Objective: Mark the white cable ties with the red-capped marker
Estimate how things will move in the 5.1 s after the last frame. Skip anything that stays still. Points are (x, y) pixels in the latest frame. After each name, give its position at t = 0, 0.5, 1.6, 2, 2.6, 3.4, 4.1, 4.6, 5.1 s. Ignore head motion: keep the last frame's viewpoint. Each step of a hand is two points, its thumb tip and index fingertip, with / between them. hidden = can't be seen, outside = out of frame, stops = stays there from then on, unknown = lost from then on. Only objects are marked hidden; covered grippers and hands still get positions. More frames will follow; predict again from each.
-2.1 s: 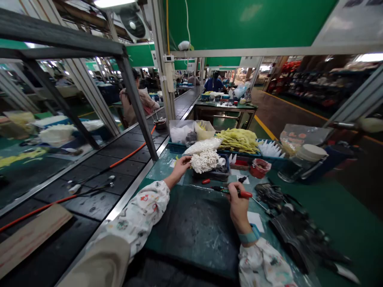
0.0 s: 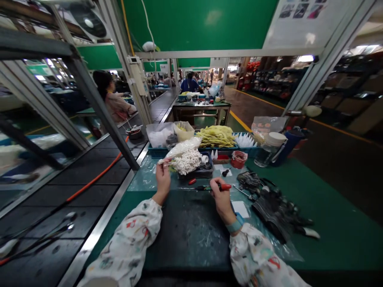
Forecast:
red-capped marker: (214, 187) (212, 189) (210, 193) stops
bunch of white cable ties: (165, 163) (170, 170) (185, 191) (187, 195) stops
left hand: (166, 162)/(168, 163) (175, 170)/(175, 167) (187, 192)/(190, 198) (190, 195)/(192, 203) (188, 196)/(186, 205) stops
right hand: (212, 180)/(212, 187) (210, 181)/(212, 187) (201, 186)/(200, 183) (195, 190)/(201, 187) (192, 192)/(199, 187) stops

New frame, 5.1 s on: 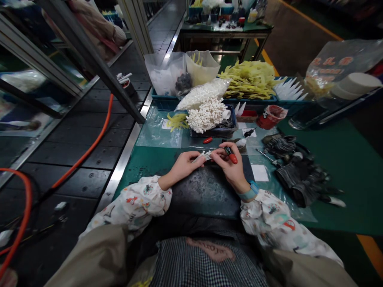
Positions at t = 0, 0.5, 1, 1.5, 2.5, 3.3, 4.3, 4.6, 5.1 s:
red-capped marker: (230, 154) (236, 157) (225, 168) (229, 164) (217, 161) (229, 154) (227, 158) (227, 159) (224, 157)
bunch of white cable ties: (203, 157) (198, 152) (196, 152) (196, 151) (194, 152) (199, 154) (204, 155) (200, 155) (198, 156)
left hand: (207, 158)/(203, 166) (202, 154)/(199, 159) (201, 153)/(198, 159) (200, 152)/(197, 158) (199, 150)/(200, 155) (204, 156)/(202, 167) (205, 160)/(205, 162) (203, 159)/(203, 167) (204, 157)/(200, 170)
right hand: (211, 155)/(220, 148) (225, 149)/(223, 144) (214, 164)/(214, 163) (217, 159)/(218, 153) (209, 153)/(212, 150) (209, 152)/(219, 148) unknown

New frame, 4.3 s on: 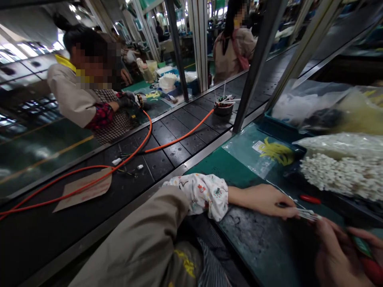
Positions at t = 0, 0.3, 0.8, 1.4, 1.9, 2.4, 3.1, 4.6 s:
red-capped marker: (367, 259) (366, 259) (357, 250) (366, 255) outside outside outside outside
bunch of white cable ties: (302, 212) (307, 210) (324, 216) (324, 217) (314, 223) (319, 231) (335, 237) (302, 207)
left hand: (301, 219)/(294, 220) (302, 217)/(291, 224) (309, 218)/(285, 223) (306, 216)/(289, 221) (289, 217)/(295, 223) (290, 225)/(302, 235) (298, 229)/(312, 239) (286, 206)/(289, 199)

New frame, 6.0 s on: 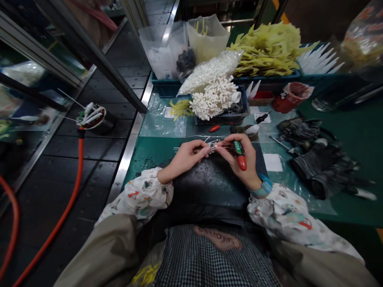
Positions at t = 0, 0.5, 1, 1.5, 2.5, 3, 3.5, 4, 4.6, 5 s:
red-capped marker: (239, 150) (237, 166) (238, 164) (241, 161) (239, 166) (239, 167) (256, 152) (241, 150) stops
bunch of white cable ties: (205, 148) (198, 147) (200, 147) (200, 147) (196, 157) (196, 157) (196, 157) hidden hidden hidden
bunch of white cable ties: hidden hidden hidden hidden (185, 102) (179, 98) (201, 127) (210, 141) stops
left hand: (213, 149)/(209, 153) (208, 146)/(204, 151) (207, 145)/(205, 149) (204, 146)/(205, 143) (191, 104)/(189, 106) (183, 95)/(186, 98) (203, 127)/(204, 134) (213, 145)/(213, 152) (211, 142)/(206, 150) (211, 142)/(208, 149)
right hand: (216, 149)/(226, 142) (222, 159)/(220, 151) (223, 156)/(222, 154) (226, 152)/(224, 149) (224, 157)/(222, 155) (223, 158)/(221, 156) (240, 148)/(244, 134) (228, 145)/(226, 136) stops

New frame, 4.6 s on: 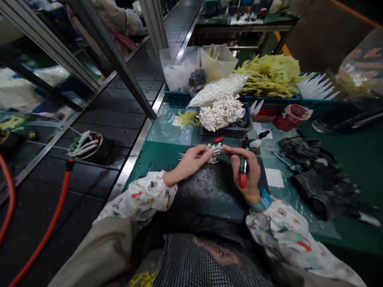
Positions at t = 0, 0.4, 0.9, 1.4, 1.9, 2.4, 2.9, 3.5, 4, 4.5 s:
red-capped marker: (244, 164) (243, 163) (246, 157) (248, 159) (250, 158) (246, 161) (240, 163) (240, 163) (255, 174) (248, 169)
bunch of white cable ties: (213, 149) (213, 150) (215, 154) (216, 155) (216, 156) (215, 158) (213, 159) (214, 159) (213, 155) (211, 156)
left hand: (216, 152)/(211, 159) (217, 152)/(212, 158) (218, 156)/(213, 166) (219, 157)/(215, 166) (219, 157)/(215, 165) (220, 158)/(217, 165) (220, 159)/(217, 167) (220, 161)/(215, 169) (215, 155)/(212, 164) (216, 158)/(211, 165)
right hand: (231, 158)/(230, 150) (230, 157)/(230, 150) (224, 155)/(235, 150) (226, 155)/(237, 150) (227, 153)/(240, 149) (225, 155)/(235, 152) (220, 159)/(230, 153) (220, 158)/(229, 154) (235, 165)/(238, 152) (231, 165)/(234, 162)

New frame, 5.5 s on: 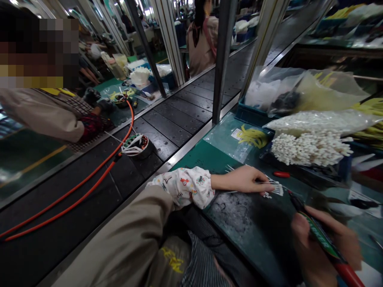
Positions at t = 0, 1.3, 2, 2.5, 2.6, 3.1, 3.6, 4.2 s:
red-capped marker: (322, 238) (308, 227) (306, 213) (294, 208) (291, 210) (318, 233) (315, 232) (322, 231)
bunch of white cable ties: (271, 187) (273, 188) (274, 189) (262, 188) (268, 188) (272, 186) (271, 185) (264, 185)
left hand: (280, 192)/(265, 195) (280, 190)/(263, 196) (279, 196)/(266, 200) (273, 181)/(275, 175) (274, 182)/(278, 177) (274, 184)/(272, 186) (274, 185)/(271, 187) (264, 159)/(265, 157)
right hand: (293, 211)/(299, 209) (287, 206)/(290, 204) (284, 196)/(293, 195) (275, 192)/(283, 194) (276, 192)/(281, 192) (296, 209)/(302, 202) (292, 208)/(295, 207) (301, 209)/(306, 206)

